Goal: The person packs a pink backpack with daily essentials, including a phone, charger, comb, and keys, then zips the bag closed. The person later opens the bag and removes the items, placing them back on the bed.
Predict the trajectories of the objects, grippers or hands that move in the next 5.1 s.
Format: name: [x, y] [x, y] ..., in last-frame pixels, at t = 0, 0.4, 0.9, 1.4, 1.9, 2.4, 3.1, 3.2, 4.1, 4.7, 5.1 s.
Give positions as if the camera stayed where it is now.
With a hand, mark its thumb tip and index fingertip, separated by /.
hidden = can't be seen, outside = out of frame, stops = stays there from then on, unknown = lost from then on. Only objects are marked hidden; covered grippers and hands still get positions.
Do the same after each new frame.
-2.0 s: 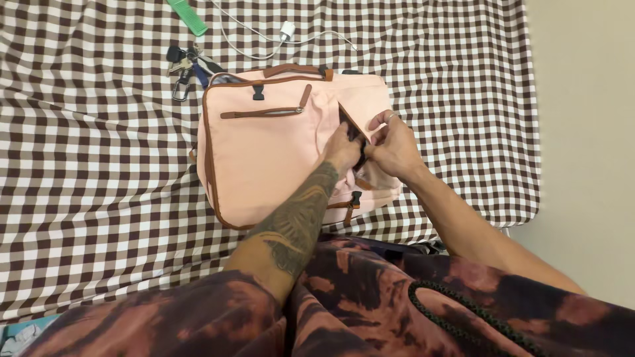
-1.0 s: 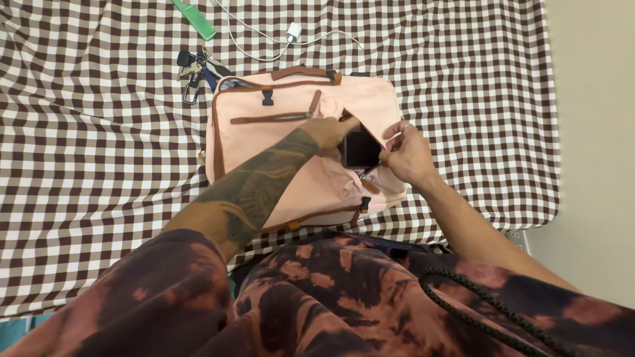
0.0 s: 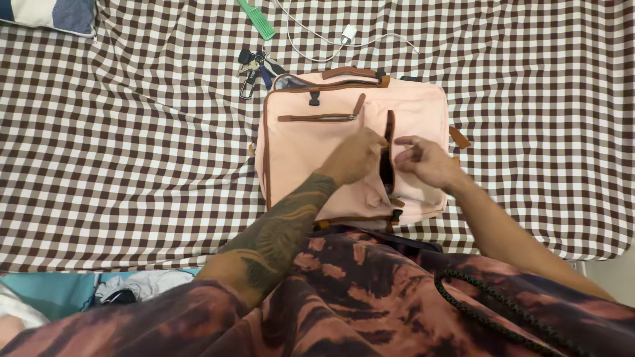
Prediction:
pink backpack: [351, 149] [351, 155] [348, 149] [349, 151] [349, 149] [333, 141] [336, 147] stops
left hand: [373, 153]/[382, 144] [373, 172]/[354, 171] [365, 166]/[354, 179] [320, 141]/[315, 149] [378, 223]/[364, 221] [371, 185]/[357, 182] [371, 206]/[364, 204] [374, 205]/[362, 203] [374, 102]/[378, 123] [371, 145]/[377, 145] [374, 111]/[383, 110]
right hand: [399, 165]/[395, 144] [390, 210]/[408, 205] [387, 195]/[400, 190] [392, 194]/[395, 187] [392, 191]/[390, 190] [374, 185]/[375, 178] [388, 91]/[390, 89] [389, 85]/[390, 87] [396, 120]/[400, 115] [395, 189]/[392, 183] [390, 177]/[396, 176]

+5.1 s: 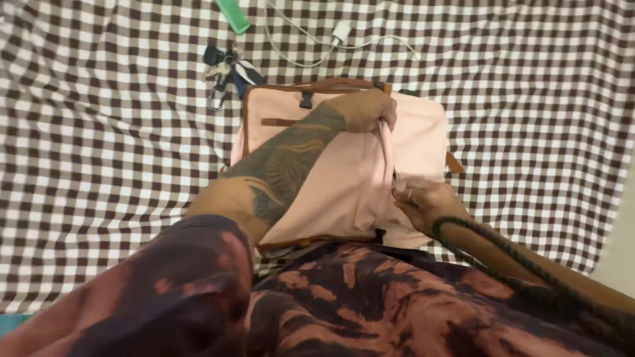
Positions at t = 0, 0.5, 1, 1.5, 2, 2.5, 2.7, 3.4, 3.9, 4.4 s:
pink backpack: [339, 167] [377, 164] [356, 186] stops
white charger with cable: [338, 37] [338, 37] [391, 43] [343, 144] [307, 202] [316, 197] [308, 190] [338, 208] [319, 161] [351, 143]
left hand: [375, 126]/[384, 124] [390, 125]/[404, 105] [332, 159]/[334, 142] [377, 87]/[374, 82] [296, 137]/[313, 143] [280, 128]/[296, 131] [303, 136]/[310, 126] [346, 132]/[360, 138] [307, 92]/[317, 110] [340, 99]/[342, 115]
right hand: [392, 195]/[397, 194] [408, 36]/[417, 49] [402, 9]/[399, 18] [379, 63]/[397, 72] [381, 186]/[376, 179] [385, 133]/[378, 141] [373, 195]/[368, 190] [361, 173]/[358, 172] [401, 145]/[404, 144] [358, 119]/[346, 123]

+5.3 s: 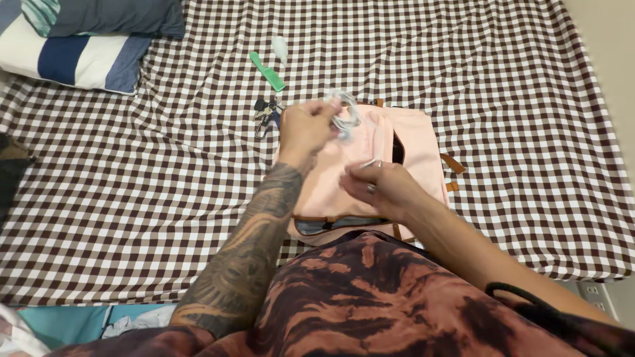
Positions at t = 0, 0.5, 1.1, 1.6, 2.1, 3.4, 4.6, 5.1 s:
pink backpack: [363, 174] [363, 174] [363, 174] [363, 174] [363, 174] [338, 167] stops
white charger with cable: [344, 117] [368, 119] [364, 159] [373, 146] [367, 151] [370, 139] [384, 170] hidden
left hand: [338, 104]/[342, 111] [362, 109]/[367, 123] [364, 119]/[370, 138] [378, 120]/[381, 130] [361, 132]/[357, 137] [361, 126]/[374, 130] [386, 166]/[387, 170] [396, 139]/[391, 131]
right hand: [356, 166]/[351, 168] [379, 122]/[365, 120] [372, 139]/[368, 129] [392, 116]/[393, 114] [382, 148]/[378, 145] [402, 157]/[415, 141] [407, 158]/[414, 140] [409, 160]/[413, 142]

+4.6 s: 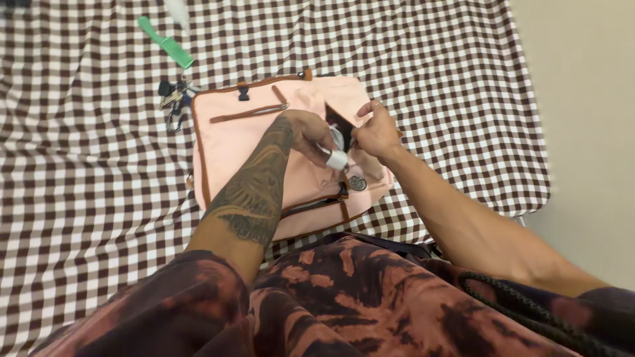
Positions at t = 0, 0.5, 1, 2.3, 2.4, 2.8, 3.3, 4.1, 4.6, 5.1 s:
pink backpack: [290, 157] [289, 157] [289, 160] [287, 166] [288, 166] [289, 165] [306, 169] [299, 162] [309, 158] [300, 156]
green comb: [166, 43] [166, 43] [166, 43] [166, 43] [166, 43] [166, 43] [166, 43] [166, 43] [166, 43] [142, 3]
left hand: [338, 146]/[339, 150] [344, 116]/[337, 108] [330, 164]/[312, 165] [337, 194]/[326, 196] [337, 195]/[327, 198] [338, 201]/[326, 203] [317, 178]/[297, 175] [341, 209]/[334, 204] [179, 93]/[174, 97] [199, 57]/[190, 51]
right hand: [357, 135]/[361, 116] [359, 137]/[360, 118] [344, 158]/[339, 144] [344, 165]/[338, 168] [344, 168]/[340, 169] [345, 163]/[341, 161] [355, 167]/[351, 164] [335, 97]/[337, 96] [316, 101]/[317, 82] [311, 95]/[314, 75]

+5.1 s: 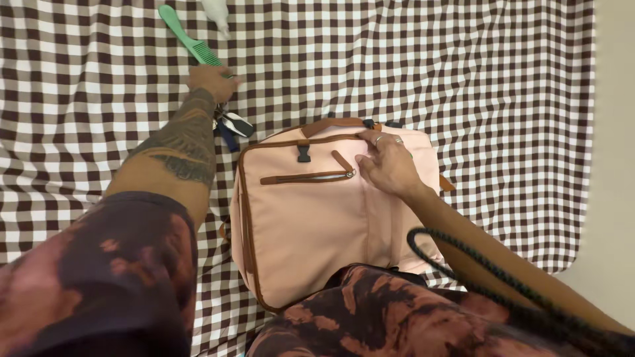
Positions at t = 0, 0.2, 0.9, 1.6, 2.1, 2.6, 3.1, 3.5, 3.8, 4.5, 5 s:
pink backpack: [333, 210] [342, 215] [342, 215] [342, 215] [342, 215] [342, 215] [342, 215] [354, 220] [355, 220] [354, 224] [353, 226]
green comb: [192, 42] [236, 59] [338, 144] [355, 153] [381, 187] [424, 241] [416, 230] [332, 180] [328, 183] [349, 194] [349, 204]
bunch of keys: [231, 126] [231, 126] [231, 126] [241, 134] [269, 205] [313, 245] [301, 248] [313, 197] [293, 170] [324, 161] [318, 165]
small white bottle: [215, 14] [215, 14] [205, 18] [339, 143] [356, 191] [402, 255] [426, 251] [343, 202] [344, 214] [362, 226] [362, 233]
left hand: [238, 80]/[229, 72] [251, 98]/[249, 88] [231, 54]/[222, 44] [239, 134]/[221, 108] [261, 185]/[268, 173] [227, 231]/[314, 196] [298, 220]/[307, 210] [325, 206]/[320, 201] [280, 143]/[284, 146] [320, 142]/[318, 139] [333, 156]/[331, 155]
right hand: [360, 159]/[366, 134] [345, 137]/[354, 117] [331, 137]/[326, 136] [352, 122]/[324, 131] [391, 163]/[346, 157] [456, 210]/[391, 202] [417, 206]/[389, 202] [347, 209]/[332, 185] [349, 213]/[341, 189] [359, 222]/[345, 197] [360, 231]/[344, 203]

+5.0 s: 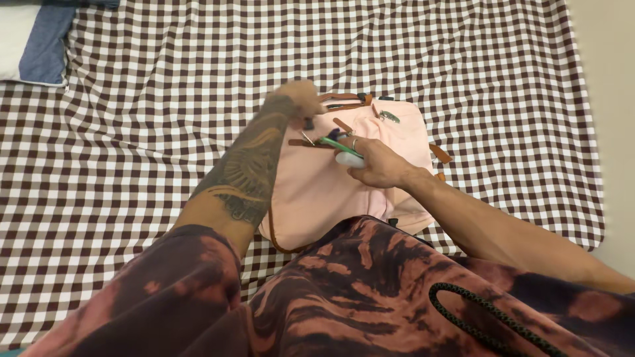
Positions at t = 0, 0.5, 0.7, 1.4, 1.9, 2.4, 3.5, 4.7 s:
pink backpack: [345, 171] [347, 173] [347, 178] [340, 177] [333, 176] [344, 175] [341, 170] [349, 175]
green comb: [340, 147] [342, 153] [370, 134] [372, 96] [323, 91] [299, 133] [305, 150] hidden
small white bottle: [349, 160] [352, 165] [369, 150] [351, 110] [319, 111] [322, 144] [330, 124] [334, 102]
left hand: [329, 117]/[328, 119] [336, 128]/[331, 146] [344, 128]/[339, 149] [305, 182]/[321, 160] [302, 171]/[317, 157] [302, 168]/[301, 158] [305, 144]/[294, 141] [293, 173]/[309, 156]
right hand: [351, 172]/[337, 148] [355, 177]/[344, 162] [357, 159]/[353, 146] [354, 98]/[353, 87] [319, 103]/[312, 99] [322, 152]/[318, 151] [331, 114]/[332, 109] [345, 97]/[345, 88]

